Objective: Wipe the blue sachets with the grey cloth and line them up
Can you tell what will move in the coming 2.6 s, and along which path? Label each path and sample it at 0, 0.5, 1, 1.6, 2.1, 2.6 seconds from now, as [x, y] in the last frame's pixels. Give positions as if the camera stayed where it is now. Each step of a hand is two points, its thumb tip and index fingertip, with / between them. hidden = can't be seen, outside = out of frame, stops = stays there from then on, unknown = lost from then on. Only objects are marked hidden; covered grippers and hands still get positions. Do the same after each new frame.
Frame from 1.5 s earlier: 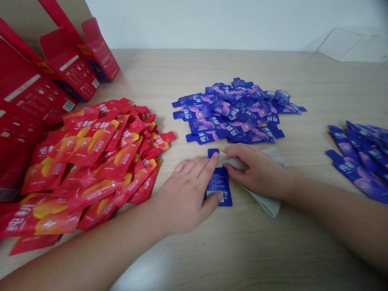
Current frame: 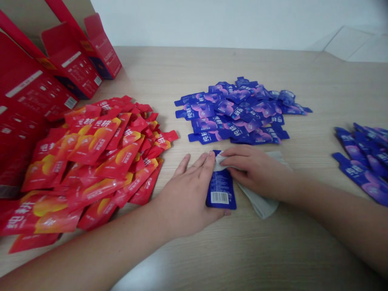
grey cloth: [258, 190] [263, 203] [261, 205] [257, 188] [262, 211] [258, 183]
blue sachet: [221, 183] [220, 178] [220, 177] [221, 180] [220, 175] [222, 175]
left hand: [230, 211]/[217, 156] [227, 210]/[216, 158] [225, 208]/[217, 157] [223, 200]/[214, 155] [211, 201]/[214, 157] [222, 193]/[219, 163]
right hand: [229, 168]/[220, 170] [230, 201]/[220, 206] [232, 195]/[220, 201] [226, 172]/[217, 173] [237, 218]/[225, 229] [228, 164]/[218, 164]

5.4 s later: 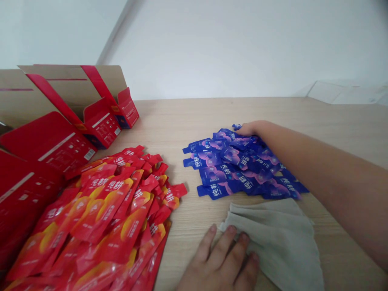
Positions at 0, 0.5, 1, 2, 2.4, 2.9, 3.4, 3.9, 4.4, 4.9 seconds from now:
grey cloth: [278, 241] [278, 241] [278, 241] [278, 241] [278, 241] [278, 241] [278, 241] [278, 241] [278, 241] [283, 231]
blue sachet: hidden hidden hidden [199, 212] [249, 280] [268, 282] [267, 278] [273, 282] [273, 280] outside
left hand: [247, 274]/[256, 259] [254, 273]/[258, 259] [256, 274]/[258, 260] [245, 286]/[253, 259] [242, 280]/[241, 232] outside/[261, 288] outside/[257, 282] outside outside outside

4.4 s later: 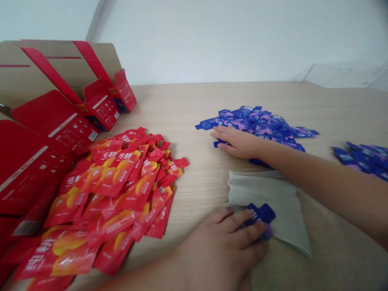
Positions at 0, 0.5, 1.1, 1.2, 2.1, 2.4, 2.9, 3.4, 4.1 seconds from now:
grey cloth: [272, 204] [273, 197] [274, 247] [271, 230] [274, 221] [275, 240] [274, 239] [274, 233] [273, 223]
blue sachet: [257, 220] [249, 251] [233, 221] [235, 220] [234, 213] stops
left hand: [264, 277]/[270, 247] outside/[254, 236] [234, 246]/[231, 177] [233, 245]/[230, 176] [233, 241]/[231, 175] [233, 242]/[231, 175] [233, 240]/[233, 177] stops
right hand: [220, 148]/[211, 138] [256, 176]/[245, 163] [240, 217]/[229, 221] [238, 205]/[227, 207] [240, 192]/[231, 191] [244, 236]/[229, 236] [239, 222]/[229, 227] [243, 217]/[231, 217] [238, 194]/[234, 188]

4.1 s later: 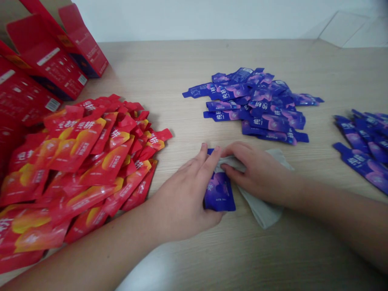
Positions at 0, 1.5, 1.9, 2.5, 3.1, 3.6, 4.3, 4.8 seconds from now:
grey cloth: [258, 194] [260, 192] [261, 206] [254, 181] [255, 176] [257, 184] [262, 196] [257, 192]
blue sachet: [218, 184] [217, 185] [217, 184] [221, 180] [209, 164] [218, 175] [221, 178] [221, 177]
left hand: [217, 207]/[219, 149] [224, 213]/[213, 150] [227, 224]/[214, 152] [226, 215]/[235, 188] [221, 194]/[216, 186] [225, 196]/[206, 149] [223, 208]/[211, 150] [225, 205]/[213, 152]
right hand: [224, 167]/[220, 160] [225, 164]/[219, 160] [225, 195]/[219, 194] [233, 148]/[233, 142] [238, 141]/[241, 132] [232, 153]/[235, 140] [219, 169]/[217, 164] [226, 160]/[227, 149]

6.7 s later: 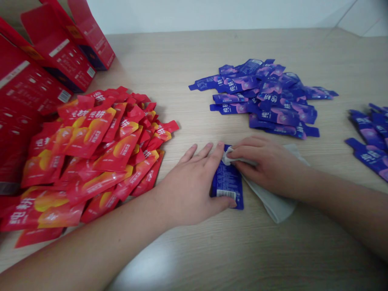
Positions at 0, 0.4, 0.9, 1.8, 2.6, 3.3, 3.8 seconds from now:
grey cloth: [271, 190] [268, 205] [272, 189] [270, 182] [269, 166] [256, 182] [256, 182]
blue sachet: [227, 179] [226, 179] [227, 179] [228, 178] [228, 162] [349, 134] outside
left hand: [233, 203]/[225, 145] [234, 221]/[226, 149] [232, 211]/[224, 150] [231, 209]/[224, 150] [221, 179]/[224, 159] [238, 216]/[254, 179] [229, 209]/[251, 181]
right hand: [235, 164]/[229, 165] [235, 182]/[226, 181] [232, 161]/[227, 159] [234, 156]/[230, 151] [240, 138]/[237, 136] [326, 139]/[316, 116] [379, 133]/[385, 136]

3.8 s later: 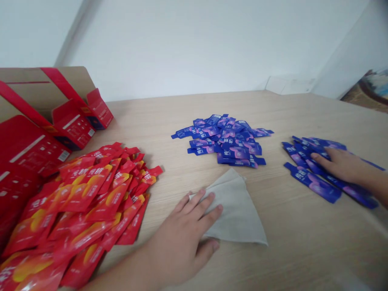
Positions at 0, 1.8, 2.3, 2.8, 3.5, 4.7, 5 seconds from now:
grey cloth: [233, 210] [233, 210] [233, 210] [231, 198] [235, 209] [234, 203] [238, 196]
blue sachet: hidden [229, 114] [202, 194] [185, 187] [199, 208] [201, 209] [204, 208]
left hand: [210, 243]/[223, 210] [208, 221]/[220, 211] [201, 214]/[192, 184] [184, 192]/[175, 169] [203, 236]/[192, 176] [206, 225]/[194, 180] [211, 244]/[196, 184]
right hand: [309, 155]/[316, 156] [228, 103]/[230, 96] [201, 166]/[202, 161] [216, 212]/[201, 197] [204, 226]/[202, 222] [202, 211]/[202, 213] [206, 188]/[202, 186]

